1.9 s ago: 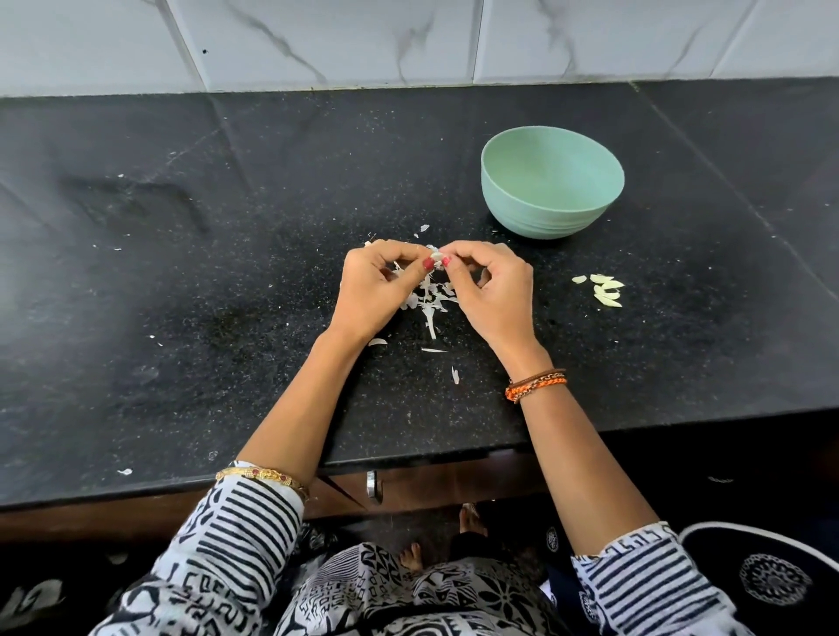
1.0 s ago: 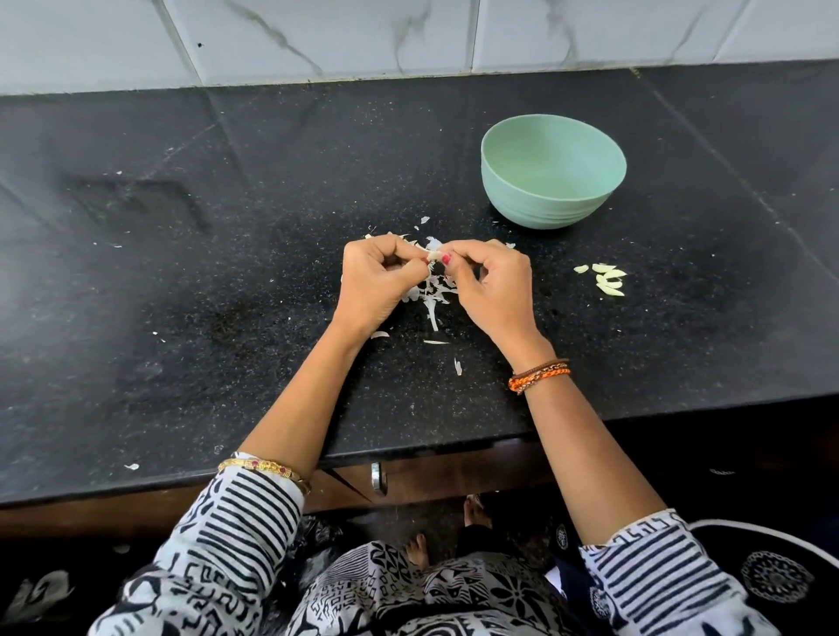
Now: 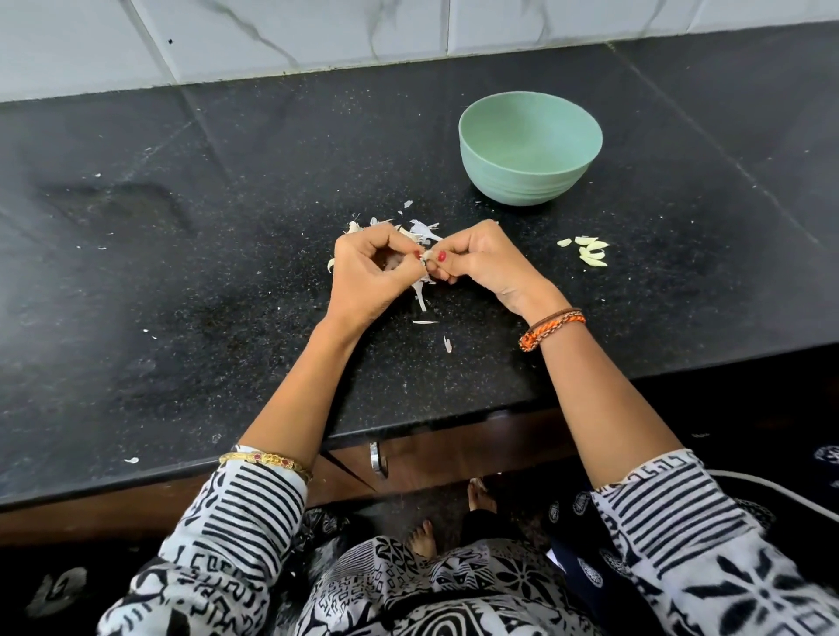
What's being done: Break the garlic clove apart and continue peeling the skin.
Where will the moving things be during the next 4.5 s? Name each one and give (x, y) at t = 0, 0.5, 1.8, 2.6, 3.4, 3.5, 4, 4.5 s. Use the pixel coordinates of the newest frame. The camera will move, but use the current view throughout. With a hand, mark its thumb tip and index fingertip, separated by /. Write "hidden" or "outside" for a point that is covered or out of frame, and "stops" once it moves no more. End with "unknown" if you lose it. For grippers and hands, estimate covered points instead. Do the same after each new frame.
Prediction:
garlic clove: (427, 256) (425, 243) (428, 238) (437, 258) (431, 248) stops
left hand: (426, 256)/(423, 256) (424, 235)/(418, 223) (416, 231)/(418, 247) (432, 256)/(426, 266) (422, 245)/(416, 265) (423, 237)/(416, 252) (425, 244)/(420, 245) (420, 240)/(414, 265)
right hand: (431, 260)/(415, 260) (431, 243)/(417, 250) (437, 244)/(428, 238) (444, 247)/(435, 241) (446, 243)/(438, 241) stops

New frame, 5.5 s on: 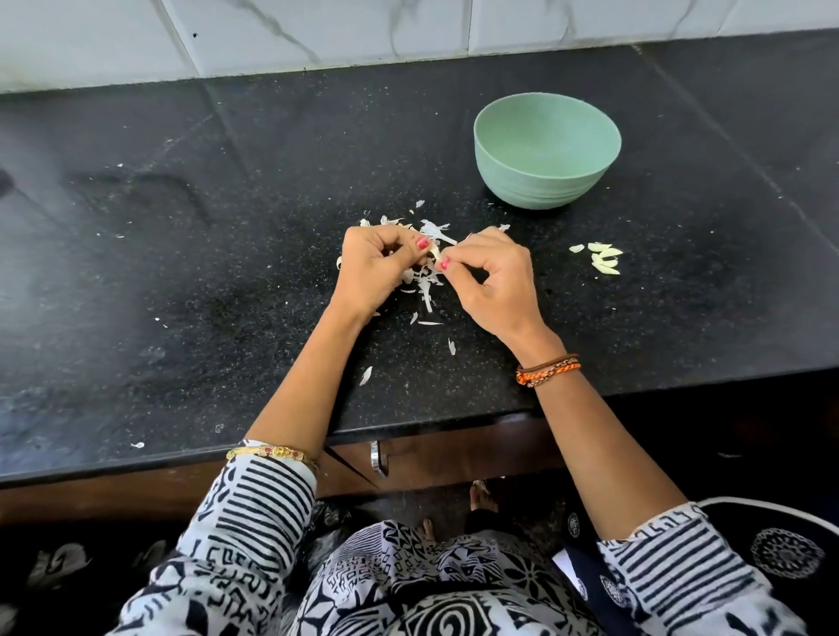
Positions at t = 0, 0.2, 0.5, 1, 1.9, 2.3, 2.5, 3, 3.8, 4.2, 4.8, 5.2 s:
garlic clove: (435, 253) (431, 243) (436, 243) (444, 247) (447, 246) (451, 244) (445, 248) (450, 249) (456, 223) (445, 226) (452, 238) (451, 241)
left hand: (425, 238)/(432, 244) (425, 230)/(423, 240) (425, 231)/(420, 248) (436, 238)/(442, 245) (451, 244)/(444, 239) (449, 247)/(450, 236) (446, 248)/(451, 235) (440, 255)/(408, 259) (449, 219)/(413, 238) (428, 227)/(397, 247) (432, 233)/(415, 273) (416, 242)/(422, 272)
right hand: (446, 250)/(436, 262) (460, 242)/(451, 245) (448, 245)/(437, 239) (451, 251)/(446, 263) (468, 249)/(451, 236) (460, 237)/(446, 232) (452, 245)/(445, 241) (454, 237)/(447, 239) (452, 231)/(462, 225) (462, 228)/(450, 227) (453, 235)/(446, 235) (452, 240)/(444, 249)

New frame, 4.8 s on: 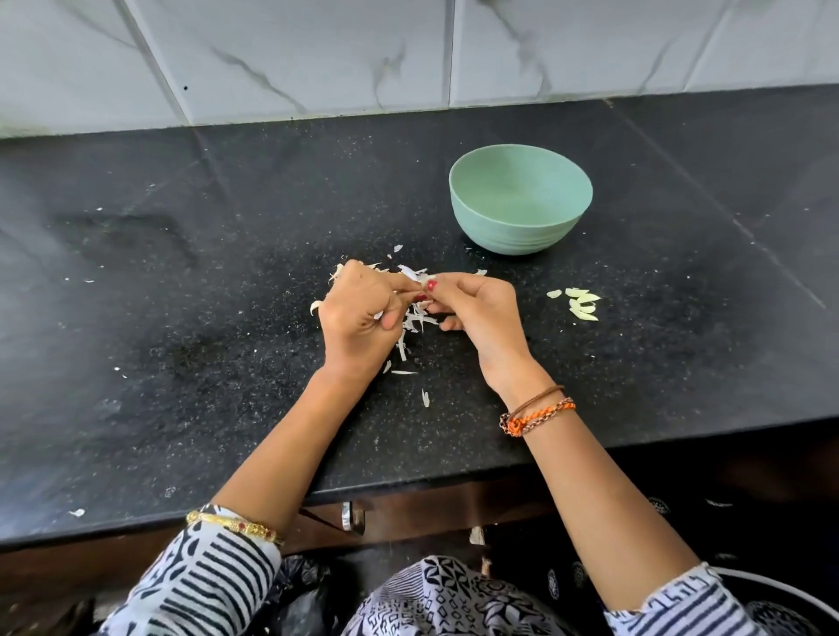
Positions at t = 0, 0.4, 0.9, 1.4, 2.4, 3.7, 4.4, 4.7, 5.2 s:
left hand: (405, 280)/(385, 322) (390, 289)/(392, 321) (407, 282)/(397, 317) (392, 271)/(385, 308) (416, 296)/(410, 270) (422, 290)/(428, 295) (408, 287)/(411, 311) (415, 286)/(416, 300) (408, 281)/(408, 290)
right hand: (427, 282)/(418, 283) (426, 287)/(417, 297) (423, 286)/(422, 291) (430, 289)/(430, 294) (434, 294)/(428, 300) (442, 291)/(437, 254) (443, 285)/(449, 262) (453, 285)/(463, 247) (440, 284)/(430, 274)

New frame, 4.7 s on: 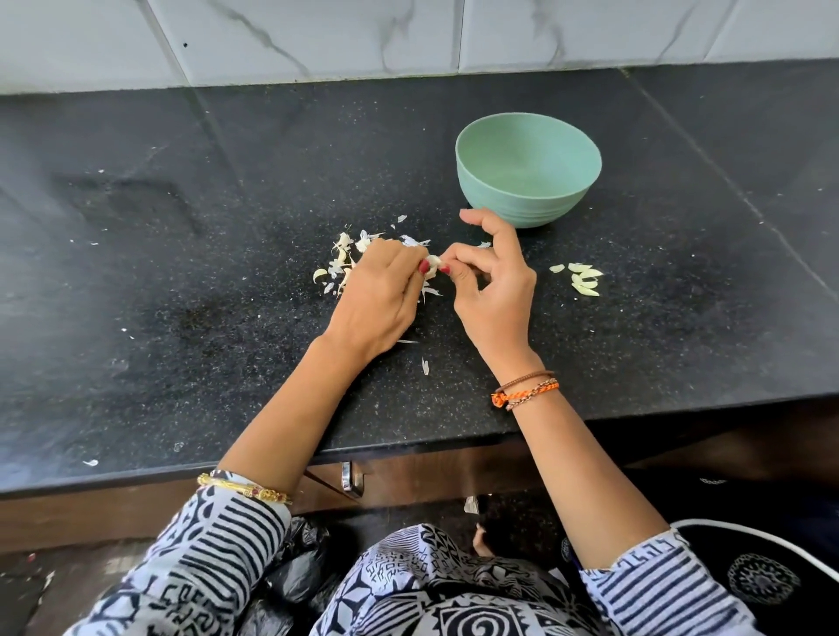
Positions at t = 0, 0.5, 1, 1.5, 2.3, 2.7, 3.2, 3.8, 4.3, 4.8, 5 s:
left hand: (418, 256)/(419, 270) (411, 251)/(411, 260) (420, 253)/(416, 265) (422, 256)/(418, 273) (416, 256)/(408, 277) (419, 254)/(431, 281) (419, 258)/(427, 283) (421, 262)/(409, 294) (420, 257)/(411, 289) (422, 258)/(412, 287) (433, 260)/(436, 256)
right hand: (456, 256)/(467, 217) (443, 255)/(433, 245) (439, 255)/(431, 253) (447, 256)/(435, 254) (441, 262)/(427, 266) (453, 251)/(446, 281) (438, 255)/(432, 240) (441, 268)/(435, 250) (442, 252)/(436, 252) (436, 266)/(432, 247) (440, 262)/(429, 259)

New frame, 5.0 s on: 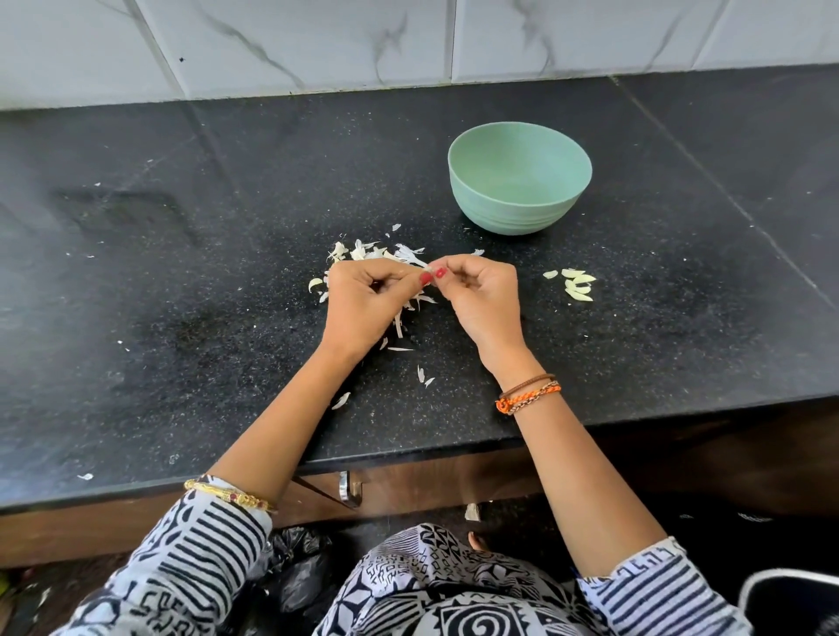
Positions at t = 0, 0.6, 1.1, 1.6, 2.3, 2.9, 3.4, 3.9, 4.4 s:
garlic clove: (430, 273) (430, 267) (423, 273) (420, 260) (417, 266) (416, 266) (424, 276) (413, 278) (415, 273)
left hand: (427, 268)/(430, 264) (425, 268)/(424, 255) (415, 263)/(423, 263) (415, 249)/(418, 245) (404, 268)/(405, 235) (407, 268)/(405, 252) (415, 278)/(412, 259) (415, 281)/(398, 268) (407, 274)/(406, 266)

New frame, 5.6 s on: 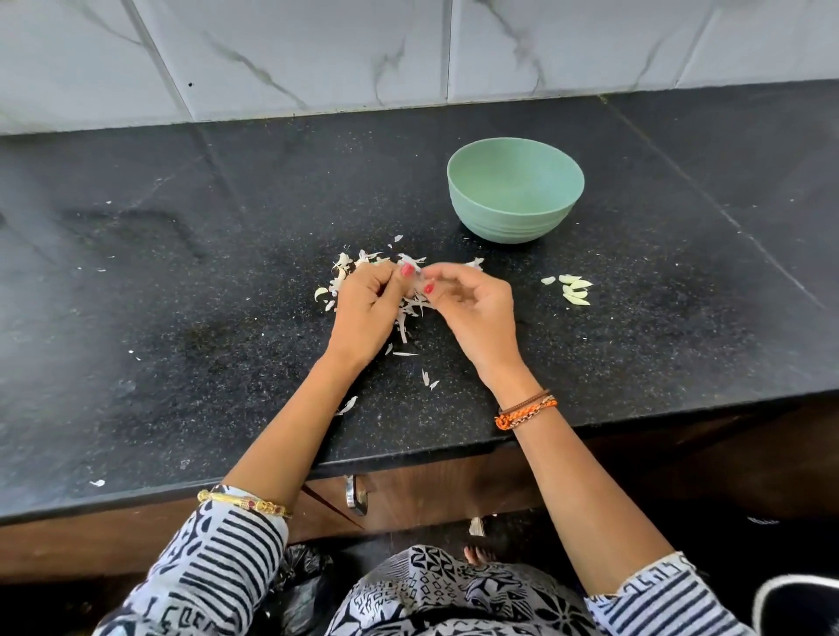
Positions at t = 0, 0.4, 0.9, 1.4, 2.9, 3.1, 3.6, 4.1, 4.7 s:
garlic clove: (417, 278) (415, 283) (499, 283) (579, 284) stops
garlic clove: hidden hidden hidden hidden hidden hidden (419, 290) (413, 265) (395, 263)
left hand: (410, 260)/(411, 302) (409, 258)/(399, 308) (399, 286)/(421, 275) (393, 277)/(405, 267) (374, 288)/(395, 265) (357, 292)/(381, 264) (356, 284)/(371, 262) (403, 259)/(409, 241) (388, 266)/(381, 261)
right hand: (421, 284)/(420, 272) (425, 286)/(413, 279) (548, 267)/(544, 270) (461, 278)/(463, 262) (523, 277)/(517, 253) (440, 294)/(421, 267) (430, 281)/(421, 273) (419, 261)/(415, 256) (409, 257)/(414, 280)

